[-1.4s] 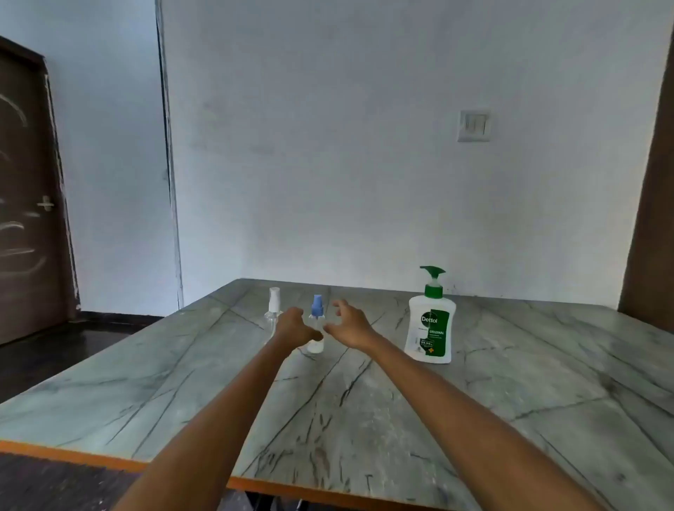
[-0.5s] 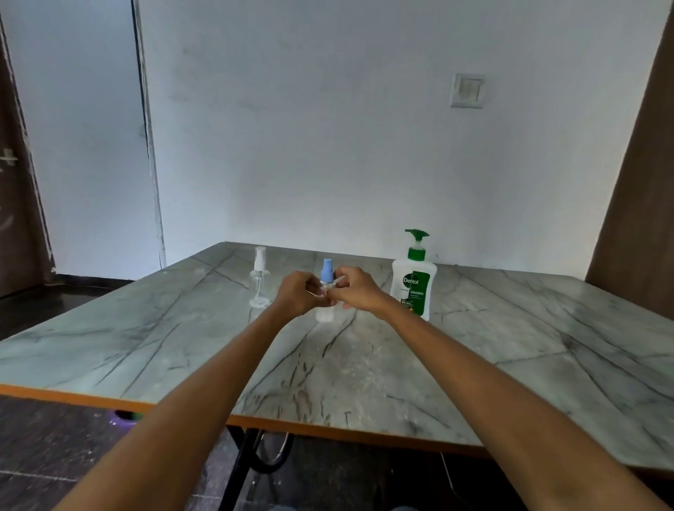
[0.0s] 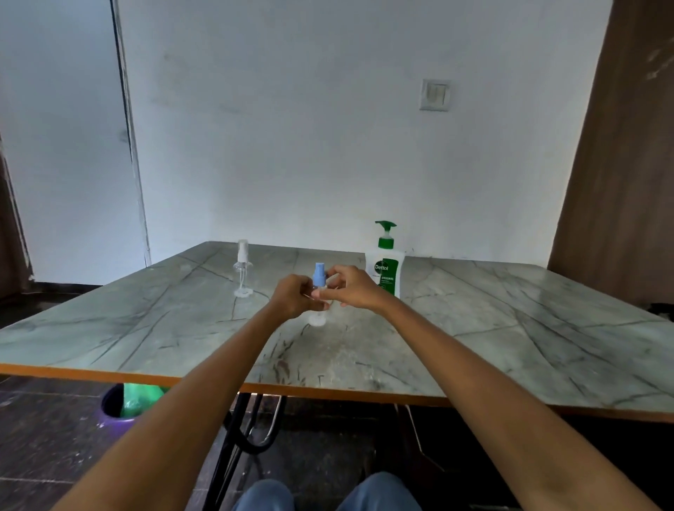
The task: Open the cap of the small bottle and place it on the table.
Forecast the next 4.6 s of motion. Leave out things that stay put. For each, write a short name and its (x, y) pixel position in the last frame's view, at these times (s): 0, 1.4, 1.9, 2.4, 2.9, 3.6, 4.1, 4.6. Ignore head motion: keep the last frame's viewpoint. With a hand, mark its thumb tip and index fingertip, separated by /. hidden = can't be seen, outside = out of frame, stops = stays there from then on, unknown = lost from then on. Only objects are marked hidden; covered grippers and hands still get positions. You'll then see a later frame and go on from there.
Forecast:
blue spray cap with tube: (319, 275) (321, 275) (321, 275) (320, 270) (319, 272) (321, 271) (321, 255) (337, 230)
white and green Dettol pump bottle: (384, 269) (401, 292) (411, 293) stops
right hand: (314, 293)/(321, 282) (407, 284)/(407, 273) (427, 212)/(440, 205) (313, 282)/(320, 279) (307, 287)/(323, 285) (323, 281)/(320, 282) (315, 268)/(319, 262) (327, 242)/(334, 241)

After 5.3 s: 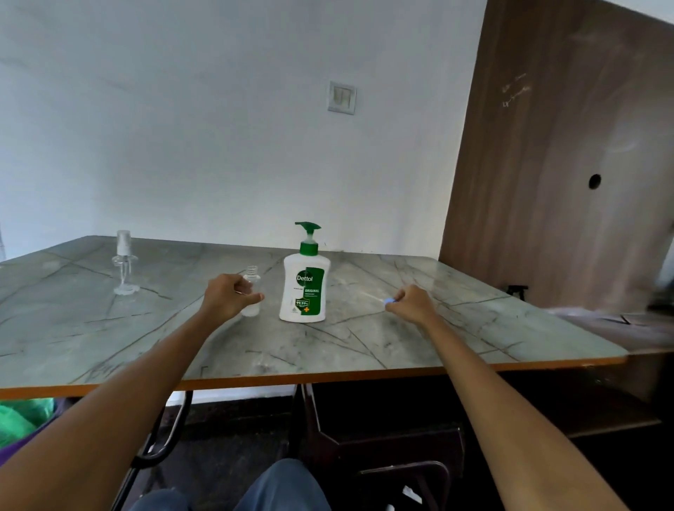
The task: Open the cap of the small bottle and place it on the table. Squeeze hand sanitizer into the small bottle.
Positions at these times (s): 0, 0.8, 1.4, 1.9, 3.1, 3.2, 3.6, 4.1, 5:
small clear plastic bottle: (251, 294) (252, 295) (252, 295) (252, 295) (254, 272) (254, 271) (251, 270) (282, 245) (281, 250)
left hand: (263, 295)/(250, 291) (263, 295)/(251, 288) (263, 296)/(250, 289) (263, 295)/(251, 290) (265, 269)/(250, 259) (264, 269)/(248, 258) (261, 271)/(248, 264) (290, 253)/(285, 234) (302, 240)/(296, 239)
right hand: (384, 304)/(391, 307) (388, 290)/(397, 300) (383, 301)/(385, 301) (382, 313)/(385, 309) (302, 226)/(312, 220) (301, 226)/(307, 222) (317, 227)/(310, 222) (319, 230)/(310, 222) (320, 224)/(315, 222)

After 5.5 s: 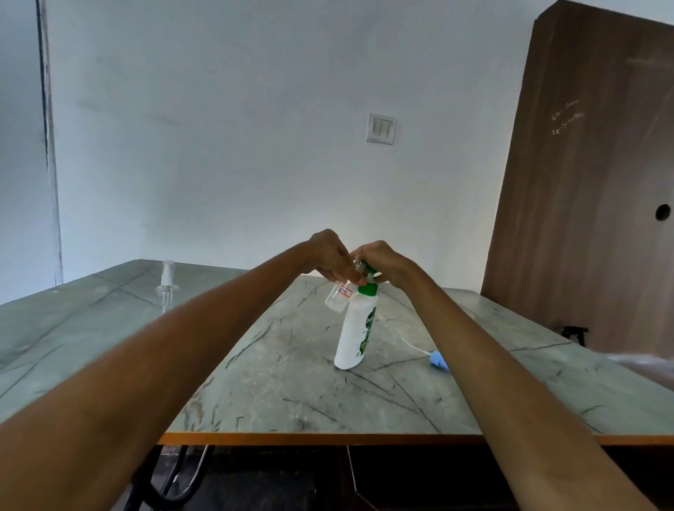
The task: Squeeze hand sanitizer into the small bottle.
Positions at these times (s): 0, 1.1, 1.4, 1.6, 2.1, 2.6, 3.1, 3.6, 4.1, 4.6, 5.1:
small clear plastic bottle: (342, 292) (328, 293) (325, 296) (326, 295) (323, 294) (327, 299) (324, 294) (328, 294) stops
left hand: (364, 280)/(351, 271) (354, 284)/(340, 241) (354, 287)/(338, 243) (354, 287)/(337, 242) (352, 290)/(337, 243) (352, 290)/(339, 244) (352, 289)/(340, 240) (355, 287)/(340, 241) stops

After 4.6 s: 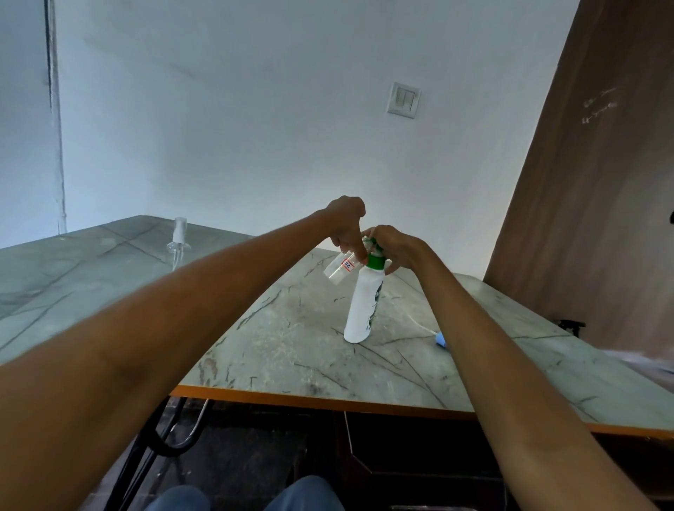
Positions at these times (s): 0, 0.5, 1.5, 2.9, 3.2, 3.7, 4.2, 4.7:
small clear plastic bottle: (343, 266) (346, 266) (345, 268) (350, 270) (337, 261) (341, 246) (341, 260) (336, 265)
left hand: (373, 258)/(358, 210) (376, 258)/(359, 210) (372, 260)/(359, 213) (376, 261)/(363, 215) (366, 259)/(358, 209) (363, 248)/(365, 203) (370, 253)/(359, 224) (368, 256)/(358, 214)
right hand: (369, 242)/(363, 246) (371, 242)/(362, 243) (370, 243)/(362, 247) (374, 242)/(365, 249) (372, 241)/(367, 251) (370, 238)/(358, 245) (370, 234)/(359, 230) (368, 241)/(354, 238)

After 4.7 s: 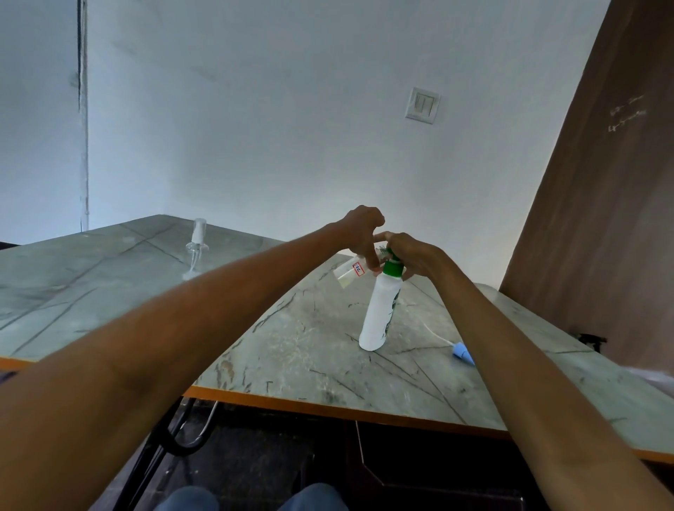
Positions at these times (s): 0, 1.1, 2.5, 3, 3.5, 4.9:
right hand: (386, 246)/(371, 243) (385, 247)/(376, 245) (391, 248)/(380, 254) stops

